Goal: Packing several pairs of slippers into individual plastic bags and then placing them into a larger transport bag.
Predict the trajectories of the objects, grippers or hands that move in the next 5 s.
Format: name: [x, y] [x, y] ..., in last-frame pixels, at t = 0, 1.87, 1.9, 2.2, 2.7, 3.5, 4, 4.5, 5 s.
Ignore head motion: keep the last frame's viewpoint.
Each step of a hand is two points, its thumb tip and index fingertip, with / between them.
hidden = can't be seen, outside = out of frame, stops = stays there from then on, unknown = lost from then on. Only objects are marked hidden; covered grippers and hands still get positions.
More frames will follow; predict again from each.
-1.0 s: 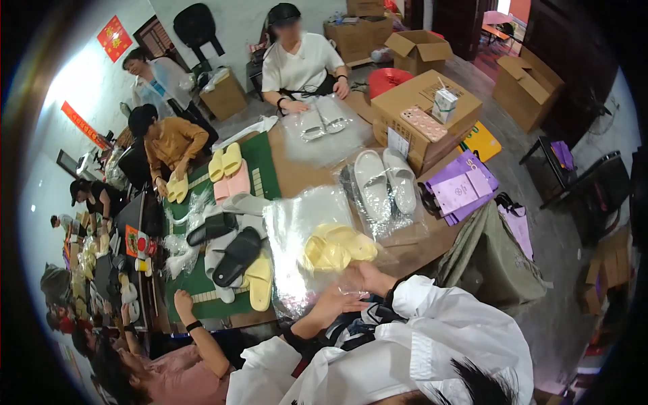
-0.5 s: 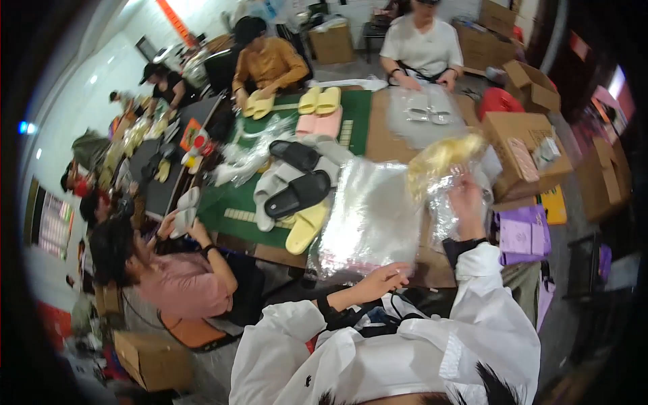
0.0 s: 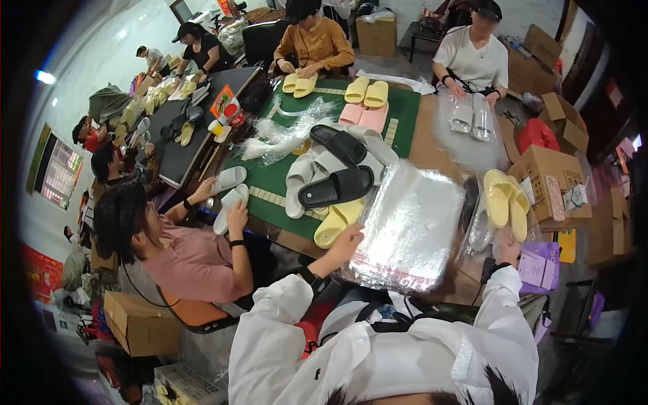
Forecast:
pair of black slippers: [337, 169] [419, 230] [420, 231] [418, 230] [417, 231] [425, 281] [433, 265] [427, 239] [429, 230]
clear plastic bag: [407, 225] [407, 225] [407, 225] [407, 225] [407, 225] [415, 211] [414, 211] [424, 220] [419, 221]
left hand: [362, 236]/[364, 229] [412, 230]/[408, 223] [411, 233]/[409, 226] [399, 256]/[403, 255] [365, 273]/[373, 259] [386, 238]/[398, 227] [403, 239]/[406, 234] [401, 251]/[405, 245] [386, 266]/[387, 246]
right hand: [506, 236]/[507, 230] [426, 254]/[444, 241] [429, 255]/[447, 241] [433, 240]/[450, 227] [402, 235]/[409, 228] [428, 294]/[424, 282] [423, 272]/[431, 272] [418, 258]/[430, 250] [416, 234]/[429, 227]

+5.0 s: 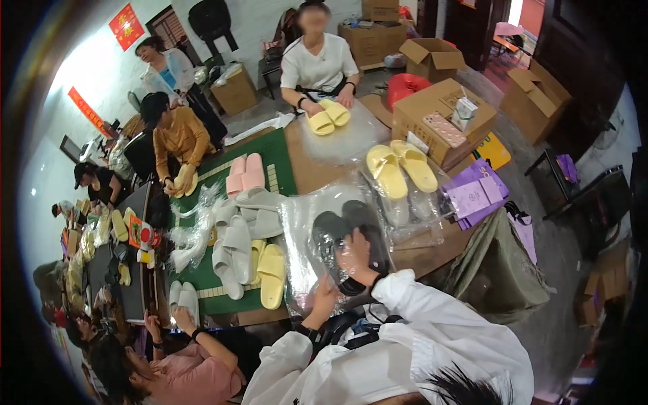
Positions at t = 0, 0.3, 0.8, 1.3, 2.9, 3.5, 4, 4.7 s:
bagged pair of yellow slippers: [400, 168] [400, 168] [400, 168] [400, 168] [400, 168] [400, 168] [406, 160] [414, 151]
pair of black slippers: [348, 239] [339, 236] [343, 233] [342, 243] [404, 158] [412, 161] [401, 173] [382, 167]
clear plastic bag: [334, 238] [334, 241] [339, 245] [332, 250] [406, 168] [412, 171] [405, 179] [384, 170]
left hand: [336, 289]/[326, 273] [339, 280]/[333, 271] [349, 273]/[347, 263] [339, 283]/[336, 269] [344, 290]/[351, 283] [393, 208]/[380, 209] [393, 209]/[372, 203] [378, 211]/[379, 205]
right hand: [339, 249]/[347, 236] [345, 263]/[344, 248] [372, 240]/[365, 254] [357, 243]/[344, 254] [425, 186]/[421, 187] [459, 155]/[468, 163] [437, 199]/[441, 193] [423, 193]/[416, 193]

